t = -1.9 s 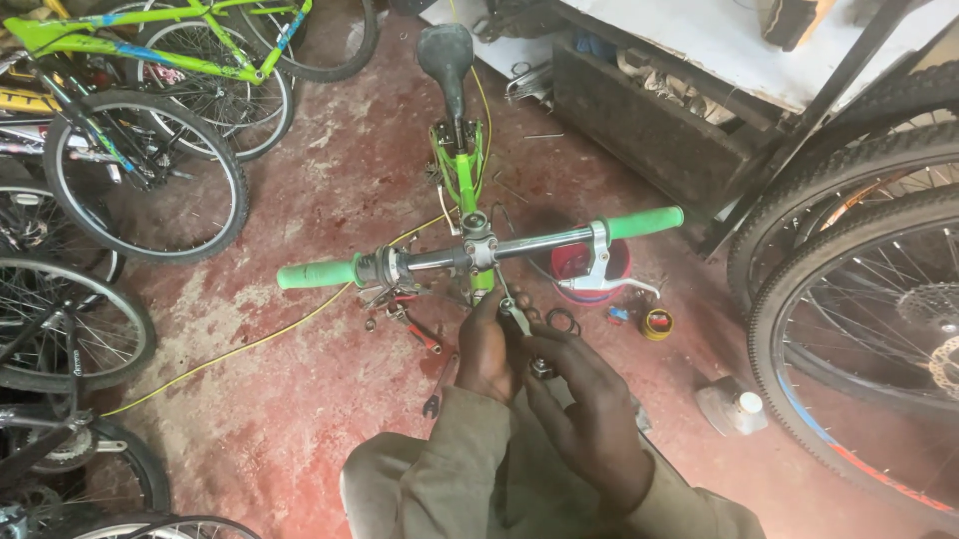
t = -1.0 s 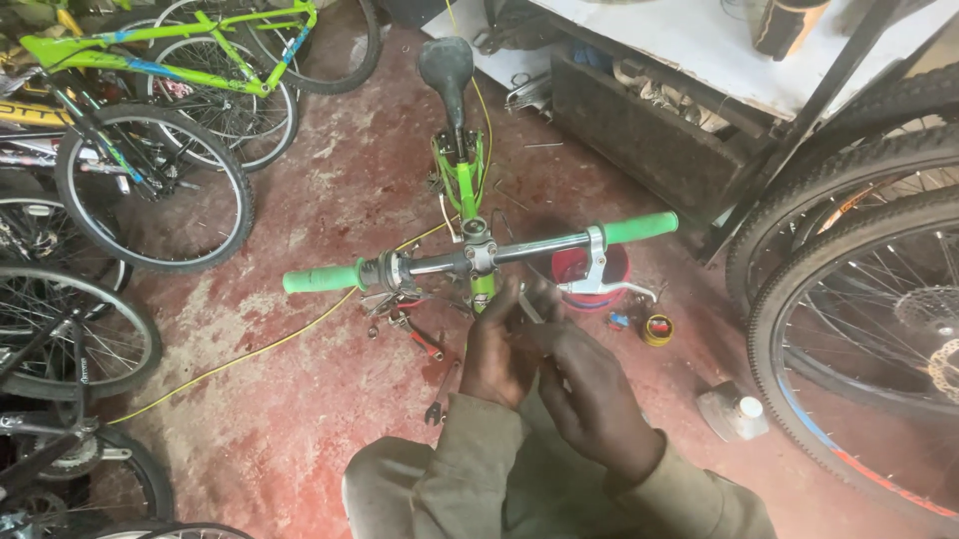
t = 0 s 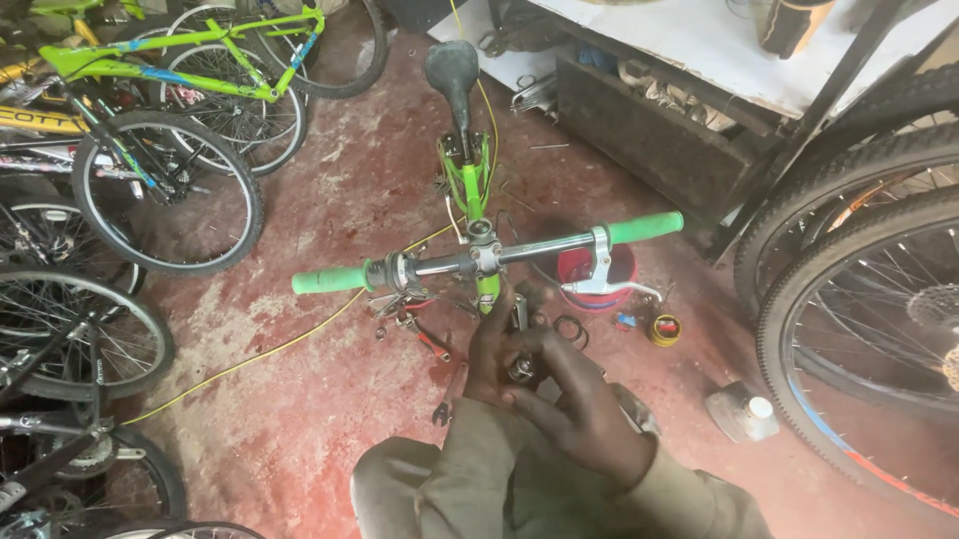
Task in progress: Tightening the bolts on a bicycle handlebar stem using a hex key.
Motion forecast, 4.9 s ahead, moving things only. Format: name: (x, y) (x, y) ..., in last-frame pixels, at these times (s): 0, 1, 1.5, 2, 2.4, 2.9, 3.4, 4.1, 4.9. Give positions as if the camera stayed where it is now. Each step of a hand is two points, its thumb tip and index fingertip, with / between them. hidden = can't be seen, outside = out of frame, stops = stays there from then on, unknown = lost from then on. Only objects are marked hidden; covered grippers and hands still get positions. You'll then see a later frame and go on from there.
folding hex key multi-tool: (521, 341) (536, 337) (517, 345) (536, 322) (539, 334) (528, 330) (553, 326) (527, 344) (535, 326)
left hand: (508, 288)/(538, 293) (504, 287)/(536, 296) (496, 295)/(546, 291) (511, 290)/(545, 299) (507, 292)/(531, 293) (515, 298)/(530, 304) (519, 301)/(556, 296) (507, 298)/(527, 291) (531, 278)/(541, 297)
right hand: (513, 381)/(507, 363) (536, 349)/(515, 326) (509, 389)/(504, 363) (548, 360)/(515, 365) (555, 355)/(537, 319) (524, 375)/(502, 360) (555, 346)/(543, 315) (543, 379)/(514, 340) (527, 359)/(514, 345)

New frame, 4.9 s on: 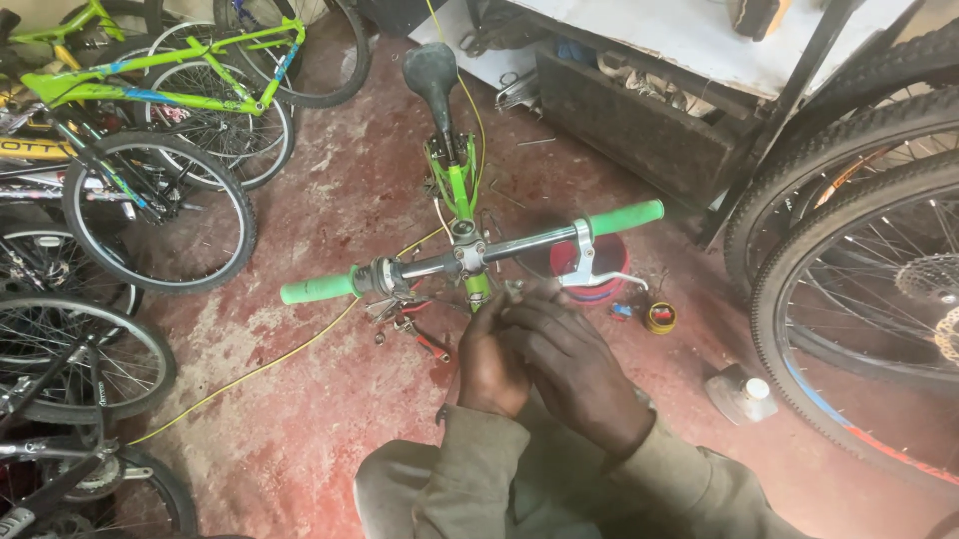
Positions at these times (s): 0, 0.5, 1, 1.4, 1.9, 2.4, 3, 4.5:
folding hex key multi-tool: (520, 321) (524, 309) (520, 315) (489, 367) (475, 476) (459, 491) (458, 483) (460, 482)
left hand: (513, 273)/(524, 292) (513, 288)/(528, 300) (496, 291)/(527, 291) (492, 330)/(489, 336) (477, 420)/(480, 411) (457, 443)/(458, 439) (455, 448)/(451, 449) (462, 490)/(462, 494)
right hand: (511, 353)/(498, 341) (527, 333)/(509, 350) (544, 341)/(525, 335) (528, 369)/(511, 339) (492, 276)/(508, 287) (492, 270)/(496, 276) (485, 266)/(497, 275) (463, 274)/(480, 252)

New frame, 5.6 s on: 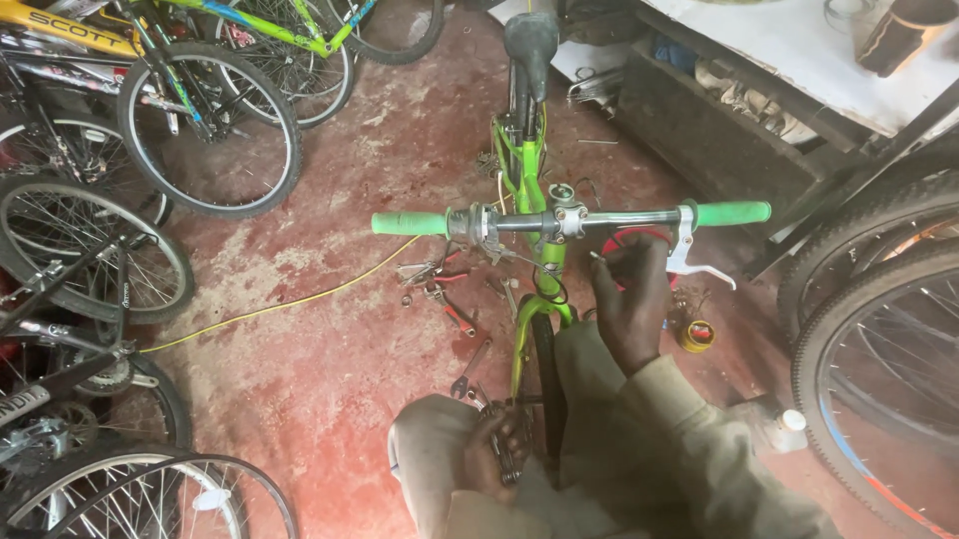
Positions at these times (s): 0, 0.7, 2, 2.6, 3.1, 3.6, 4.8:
folding hex key multi-tool: (503, 451) (510, 455) (505, 476) (507, 476) (507, 473) stops
right hand: (599, 262)/(621, 246) (504, 411)/(498, 391) (564, 237)/(571, 223) (571, 256)/(559, 236) (561, 239)/(562, 225) (570, 251)/(557, 230) (568, 254)/(556, 232)

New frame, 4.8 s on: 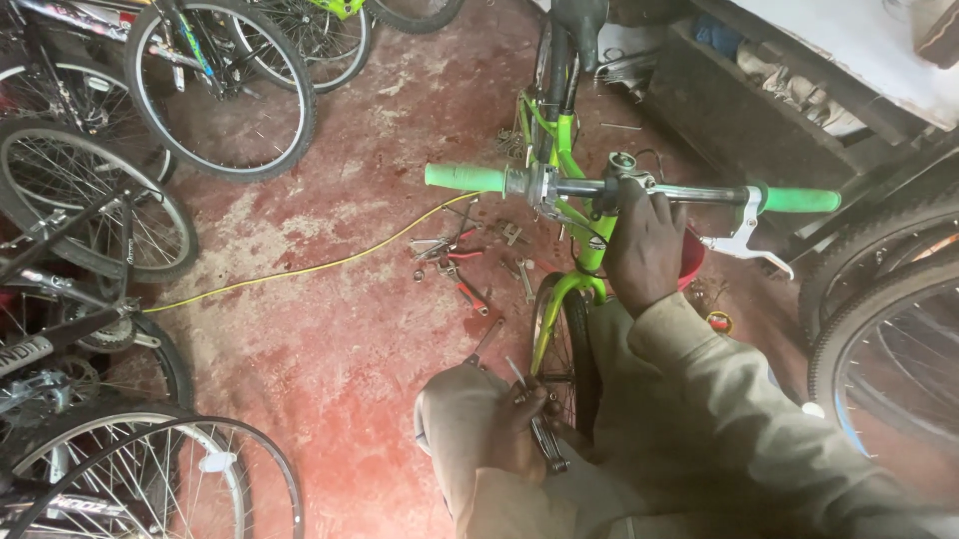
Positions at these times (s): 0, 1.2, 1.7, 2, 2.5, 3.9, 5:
left hand: (547, 390)/(535, 387) (541, 449)/(568, 449) (524, 388)/(524, 391) (520, 387)/(522, 395) (522, 389)/(523, 395) stops
right hand: (629, 219)/(618, 195) (530, 374)/(526, 368) (635, 231)/(656, 206) (652, 184)/(667, 146) (649, 195)/(641, 160) (638, 190)/(652, 149) (637, 195)/(630, 162)

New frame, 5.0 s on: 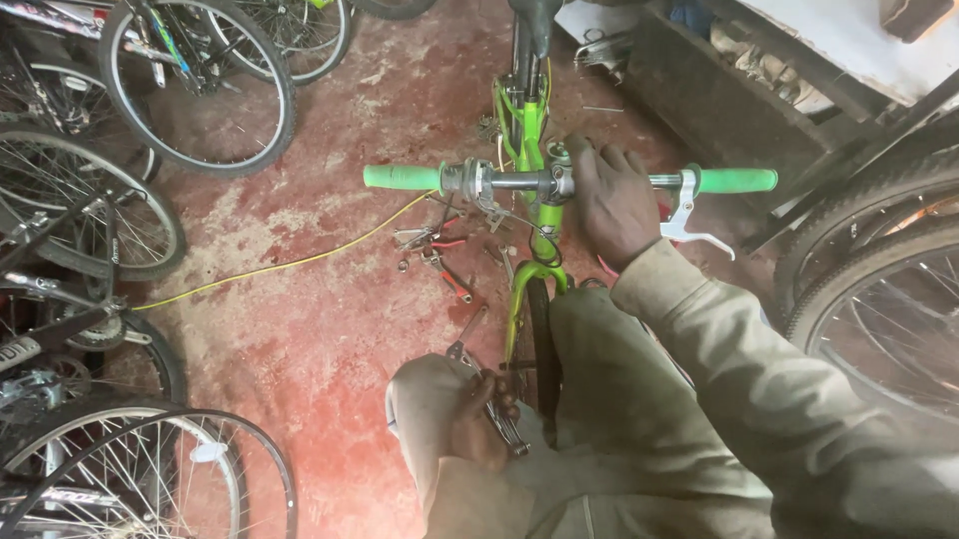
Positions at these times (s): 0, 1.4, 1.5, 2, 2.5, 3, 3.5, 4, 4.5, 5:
right hand: (580, 184)/(570, 151) (578, 172)/(586, 136) (575, 175)/(576, 141) (575, 168)/(577, 142) (565, 179)/(561, 163) (569, 173)/(571, 147) (569, 186)/(564, 165) (596, 169)/(601, 161) (709, 199)/(641, 187) (743, 221)/(626, 196)

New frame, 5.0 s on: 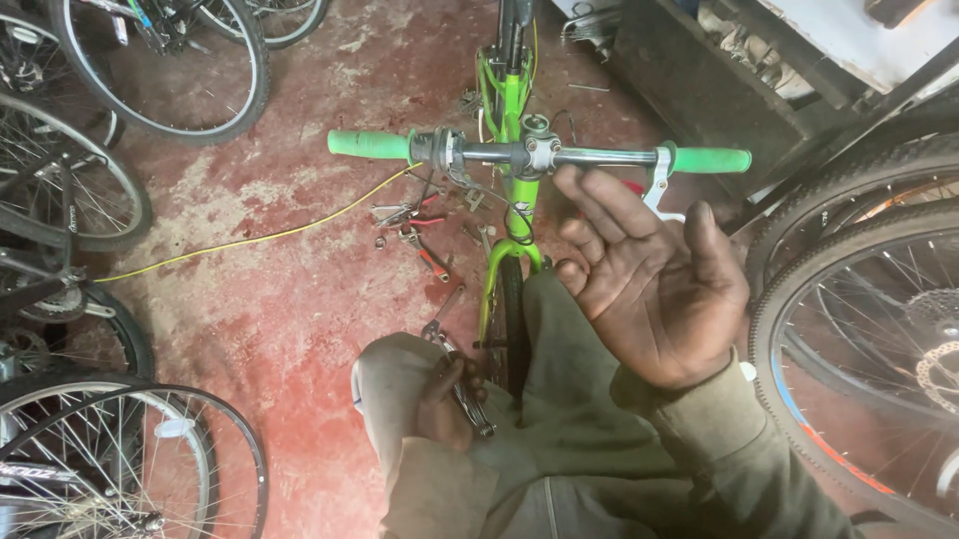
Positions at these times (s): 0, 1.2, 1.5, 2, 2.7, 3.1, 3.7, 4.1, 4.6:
right hand: (700, 206)/(585, 177) (699, 219)/(585, 204) (657, 249)/(596, 249) (589, 271)/(570, 259) (660, 214)/(545, 206) (658, 214)/(544, 208) (640, 222)/(538, 205) (564, 267)/(550, 238) (567, 167)/(568, 168)

